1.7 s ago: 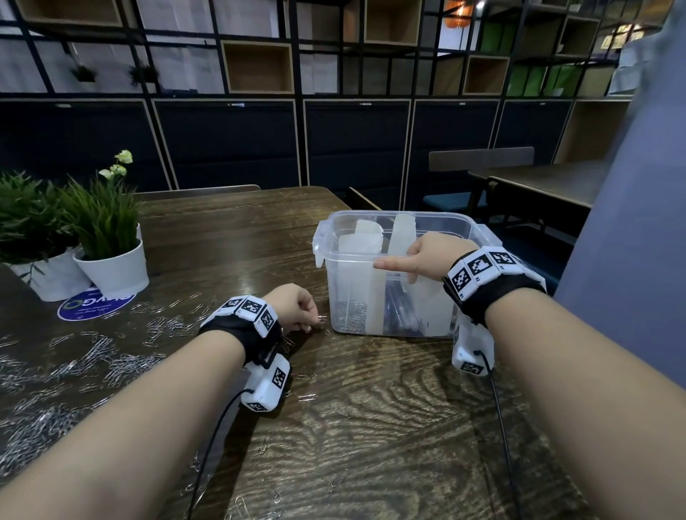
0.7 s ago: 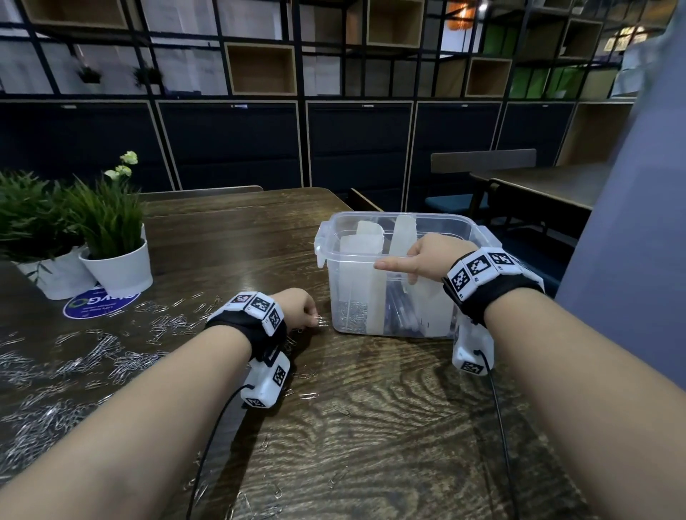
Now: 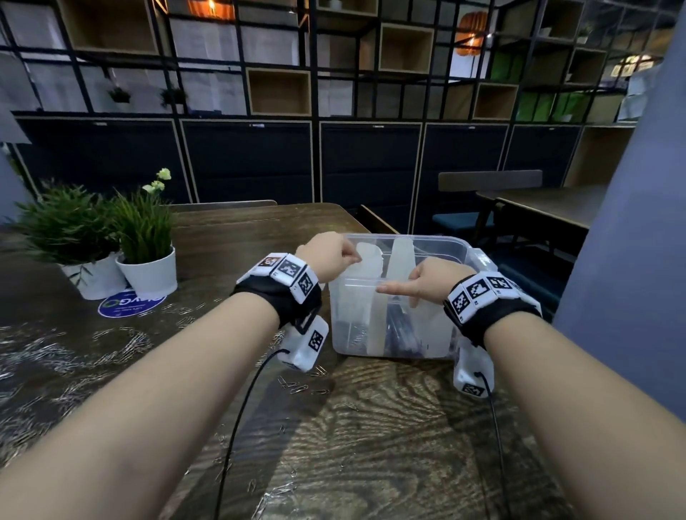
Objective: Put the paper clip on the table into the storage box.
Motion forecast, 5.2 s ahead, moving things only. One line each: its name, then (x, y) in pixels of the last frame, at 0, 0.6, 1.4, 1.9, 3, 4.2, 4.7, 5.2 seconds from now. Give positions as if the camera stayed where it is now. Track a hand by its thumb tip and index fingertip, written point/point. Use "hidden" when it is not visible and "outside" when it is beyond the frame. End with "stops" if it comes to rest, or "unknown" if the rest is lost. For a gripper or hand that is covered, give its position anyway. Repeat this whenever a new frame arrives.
silver paper clip: hidden hidden hidden (281, 308) hidden (292, 292) hidden hidden
left hand: (357, 256)/(361, 261) (287, 353)/(270, 330) (281, 339)/(267, 344) (279, 310)/(272, 313) (299, 258)/(305, 259) (292, 294)/(286, 299) (353, 252)/(352, 261) (314, 323)/(305, 309)

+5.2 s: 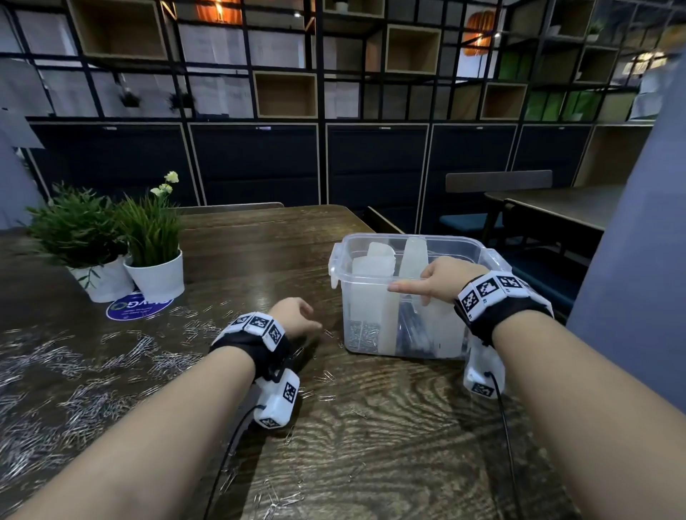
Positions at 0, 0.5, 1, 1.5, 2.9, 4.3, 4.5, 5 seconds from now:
left hand: (321, 327)/(311, 312) (328, 336)/(323, 332) (339, 344)/(340, 331) (311, 319)/(306, 323) (303, 357)/(296, 345) (313, 341)/(309, 339) (308, 348)/(311, 342) (314, 349)/(315, 345)

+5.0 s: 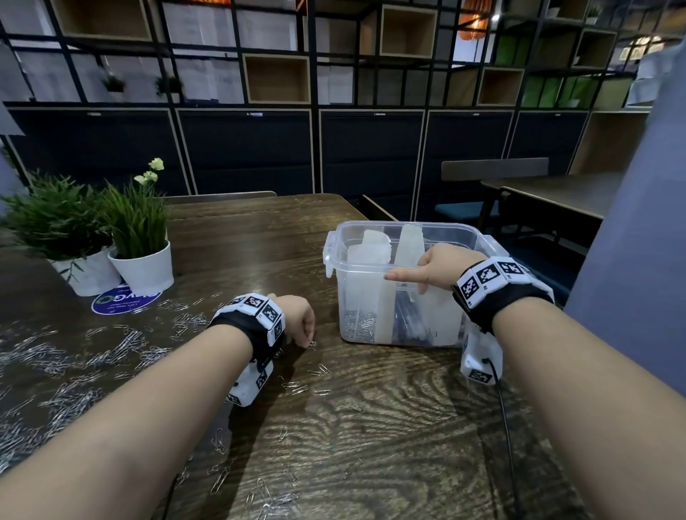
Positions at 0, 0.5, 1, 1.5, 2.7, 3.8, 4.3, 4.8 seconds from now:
silver paper clip: (312, 344) (308, 328) hidden hidden hidden hidden hidden hidden
left hand: (309, 342)/(310, 338) (306, 328)/(299, 329) (352, 258)/(350, 262) (305, 260)/(287, 255) (290, 256)/(285, 260) (277, 323)/(274, 312) (249, 386)/(234, 356) (242, 372)/(231, 362)
right hand: (387, 272)/(425, 294) (385, 275)/(425, 298) (379, 289)/(423, 309) (380, 288)/(422, 309) (380, 286)/(421, 307) (375, 287)/(397, 265) (329, 406)/(329, 349) (313, 384)/(314, 374)

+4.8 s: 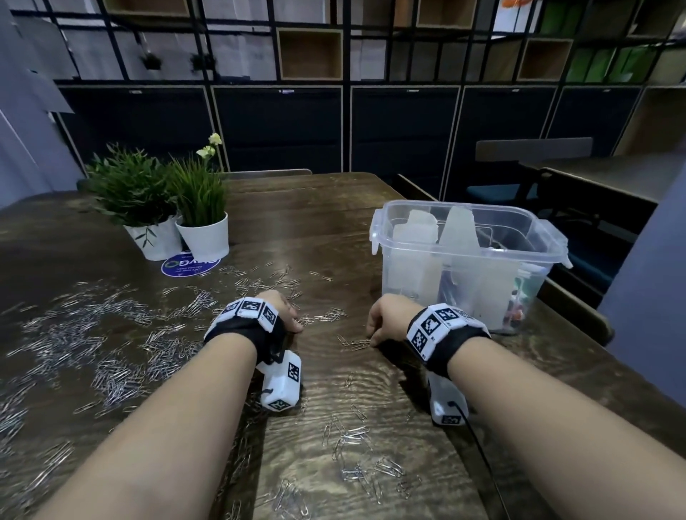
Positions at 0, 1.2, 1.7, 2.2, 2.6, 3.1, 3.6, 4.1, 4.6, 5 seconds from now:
silver paper clip: hidden (306, 299) (365, 228) hidden hidden hidden hidden hidden hidden hidden
silver paper clip: (366, 343) (373, 277) hidden hidden hidden hidden hidden hidden hidden hidden
silver paper clip: hidden hidden hidden hidden hidden hidden (329, 332) (342, 334) (341, 319) (378, 225)
left hand: (303, 330)/(292, 321) (307, 301)/(299, 306) (364, 228)/(358, 234) (394, 204)/(397, 220) (355, 320)/(346, 313) (353, 339)/(351, 332) (328, 330)/(322, 317) (341, 336)/(340, 328) (339, 319)/(334, 322) (376, 221)/(372, 226)
right hand: (370, 343)/(370, 334) (376, 275)/(380, 281) (424, 223)/(421, 233) (426, 212)/(423, 224) (376, 268)/(389, 273) (388, 306)/(386, 290) (385, 323)/(384, 321) (394, 317)/(384, 327) (410, 305)/(399, 315) (426, 224)/(418, 229)

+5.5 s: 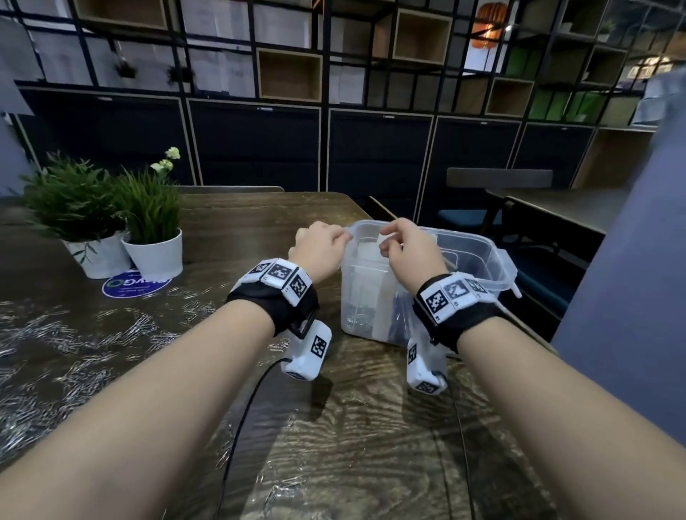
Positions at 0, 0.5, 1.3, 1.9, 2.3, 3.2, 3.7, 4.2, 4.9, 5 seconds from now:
silver paper clip: hidden hidden (260, 353) (277, 302) (336, 243) hidden hidden hidden hidden hidden
silver paper clip: hidden hidden (292, 349) (314, 301) hidden hidden hidden hidden hidden hidden
left hand: (348, 233)/(353, 243) (252, 354)/(239, 336) (255, 355)/(249, 350) (274, 291)/(267, 301) (336, 239)/(336, 247) (279, 360)/(274, 333) (290, 355)/(287, 347) (293, 349)/(281, 346) (301, 415)/(287, 401) (299, 415)/(283, 404)
right hand: (391, 236)/(381, 233) (317, 264)/(312, 255) (301, 343)/(301, 349) (316, 298)/(312, 296) (370, 246)/(365, 247) (310, 301)/(315, 297) (317, 373)/(326, 363) (323, 362)/(328, 368) (356, 404)/(356, 390) (355, 406)/(359, 396)

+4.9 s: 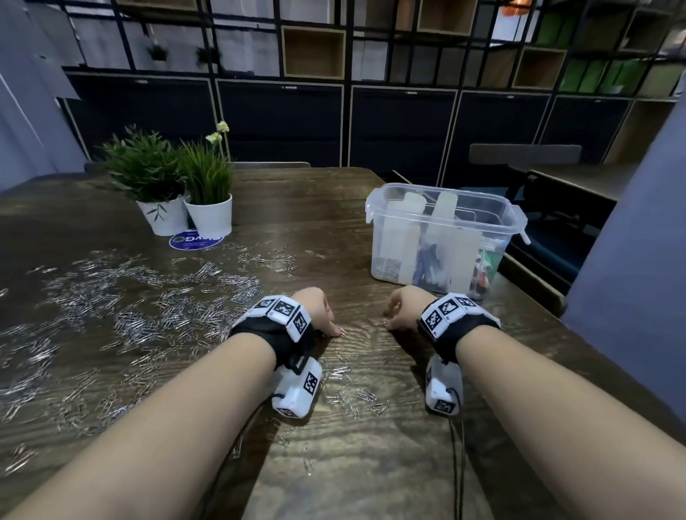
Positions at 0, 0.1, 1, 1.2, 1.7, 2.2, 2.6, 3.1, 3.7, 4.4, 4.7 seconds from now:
clear plastic storage box: (443, 240) (443, 240) (443, 240) (443, 240) (443, 240) (443, 240) (443, 240) (443, 240) (433, 259) (420, 261) (396, 254)
silver paper clip: (384, 324) (384, 324) (388, 329) (380, 339) (382, 360) (379, 358) hidden hidden hidden hidden hidden
left hand: (342, 332)/(330, 323) (341, 332)/(327, 326) (332, 328)/(316, 321) (335, 333)/(314, 329) (332, 320)/(318, 327) (351, 338)/(351, 323) (351, 330)/(344, 328) (348, 333)/(345, 335) (371, 220)/(366, 229) (305, 262)/(286, 251) (266, 331)/(251, 309)
right hand: (385, 327)/(386, 317) (385, 329)/(388, 321) (389, 328)/(393, 329) (385, 342)/(380, 338) (381, 360)/(384, 356) (383, 358)/(384, 354) (390, 259)/(393, 261) (392, 202)/(398, 211) (416, 242)/(439, 260) (396, 245)/(423, 259) (367, 239)/(396, 252)

